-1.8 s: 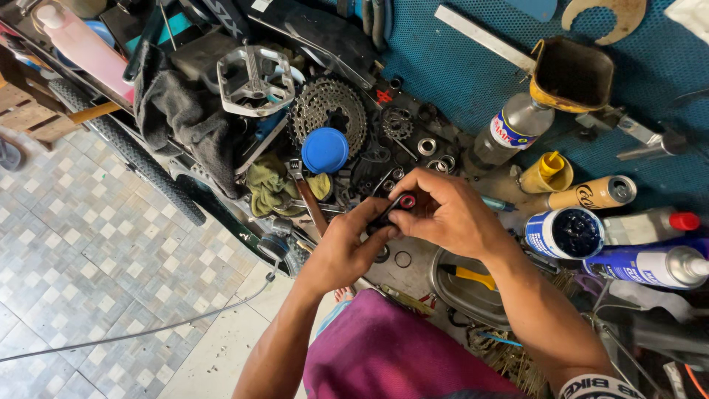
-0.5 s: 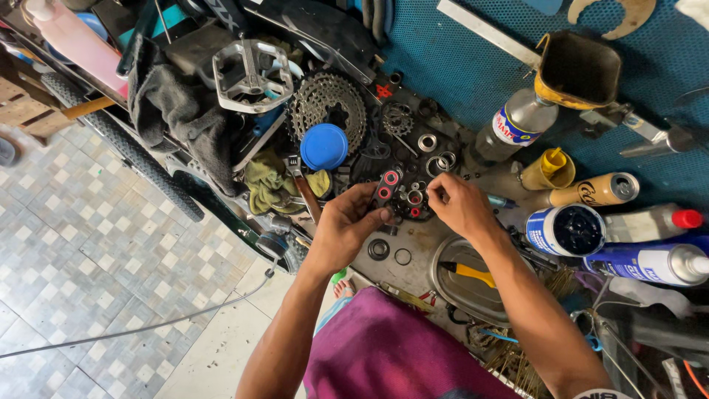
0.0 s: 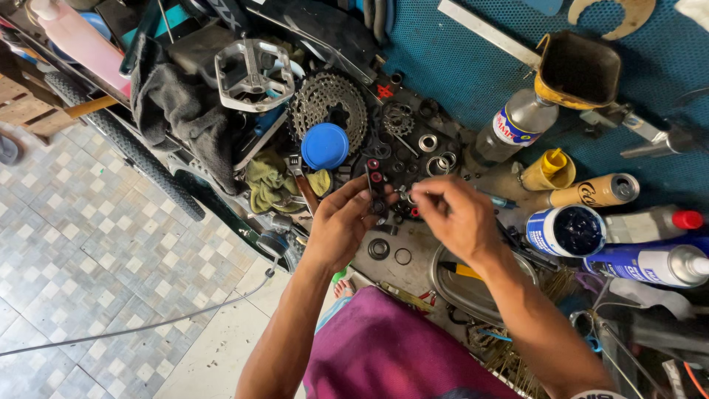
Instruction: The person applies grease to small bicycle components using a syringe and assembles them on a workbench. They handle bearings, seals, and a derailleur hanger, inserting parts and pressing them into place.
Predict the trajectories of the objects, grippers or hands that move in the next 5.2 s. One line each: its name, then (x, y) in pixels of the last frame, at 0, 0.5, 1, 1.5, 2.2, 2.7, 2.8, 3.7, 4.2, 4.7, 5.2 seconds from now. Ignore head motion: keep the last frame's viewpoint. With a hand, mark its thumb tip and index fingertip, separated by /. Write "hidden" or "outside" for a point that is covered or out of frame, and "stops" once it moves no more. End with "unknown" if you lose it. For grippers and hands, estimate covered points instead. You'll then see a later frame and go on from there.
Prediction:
black bicycle linkage with red-sealed bearings: (377, 188) (378, 187) (382, 186) (380, 188) (379, 187) (376, 186) (376, 186) (374, 169) (374, 173) (371, 180) (372, 201)
left hand: (365, 193)/(379, 175) (375, 210)/(380, 173) (378, 218)/(383, 173) (378, 216)/(380, 177) (377, 216)/(379, 176) (375, 215)/(373, 175) (375, 216)/(374, 175) (379, 194)/(371, 160) (391, 202)/(392, 187) (382, 200)/(391, 190) (359, 191)/(372, 180)
right hand: (416, 196)/(419, 186) (395, 225)/(385, 208) (394, 221)/(392, 207) (390, 222)/(388, 210) (389, 223)/(386, 209) (382, 221)/(386, 211) (382, 221)/(385, 210) (399, 199)/(396, 177) (406, 204)/(399, 180) (401, 213)/(396, 189) (408, 211)/(398, 193)

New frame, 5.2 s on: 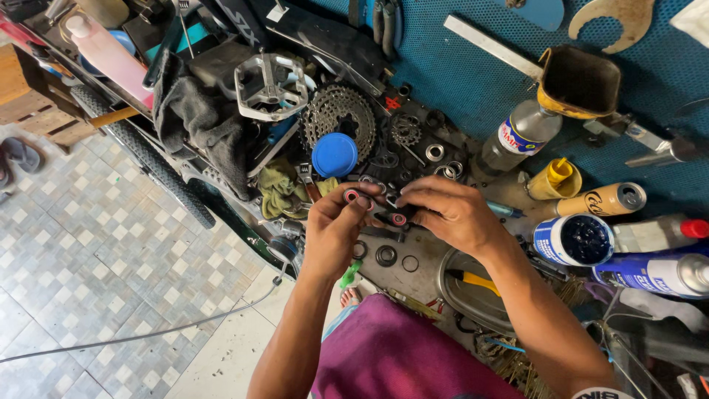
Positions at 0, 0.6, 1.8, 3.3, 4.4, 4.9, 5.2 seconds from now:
black bicycle linkage with red-sealed bearings: (377, 207) (393, 206) (366, 204) (365, 200) (356, 190) (364, 188) (366, 187)
left hand: (364, 198)/(376, 188) (380, 219)/(373, 205) (359, 169)/(350, 171) (357, 160)/(351, 164) (331, 143)/(336, 149) (345, 148)/(343, 146) (354, 146)/(350, 149)
right hand: (412, 217)/(402, 200) (416, 193)/(407, 177) (416, 229)/(386, 198) (392, 274)/(374, 224) (404, 236)/(383, 204) (424, 235)/(377, 212) (391, 251)/(378, 208)

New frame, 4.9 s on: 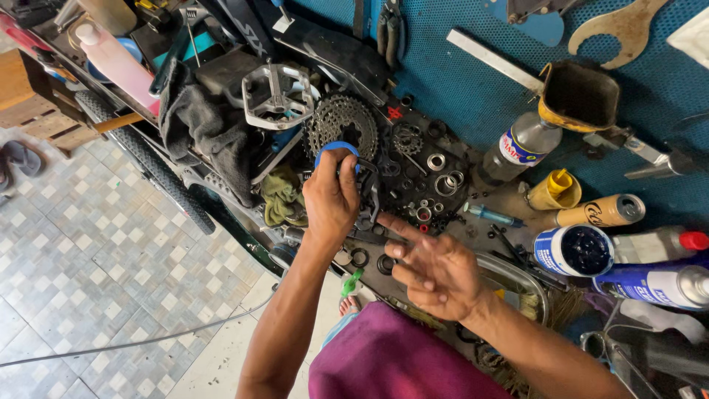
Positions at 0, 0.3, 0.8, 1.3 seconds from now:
black bicycle linkage with red-sealed bearings: (368, 195) (369, 194) (373, 194) (417, 175)
left hand: (350, 156)/(347, 154) (358, 154)/(354, 156) (362, 155)/(355, 158) (390, 179)/(395, 152)
right hand: (428, 242)/(380, 219) (393, 258)/(381, 215) (391, 252)/(379, 224) (445, 162)/(417, 166)

